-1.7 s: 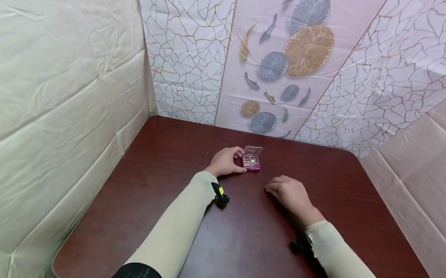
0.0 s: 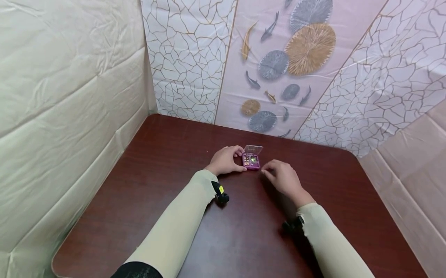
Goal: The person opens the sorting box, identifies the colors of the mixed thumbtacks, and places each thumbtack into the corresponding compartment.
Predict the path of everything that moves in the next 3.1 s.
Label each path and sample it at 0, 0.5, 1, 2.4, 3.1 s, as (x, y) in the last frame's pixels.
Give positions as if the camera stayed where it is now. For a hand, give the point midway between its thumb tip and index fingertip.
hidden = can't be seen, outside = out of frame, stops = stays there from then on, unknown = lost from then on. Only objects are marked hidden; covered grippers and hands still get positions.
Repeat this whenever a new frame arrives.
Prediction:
small thumbtack: (261, 171) (255, 162) hidden hidden hidden
right hand: (266, 171) (259, 164) (267, 147) (263, 161) (259, 164)

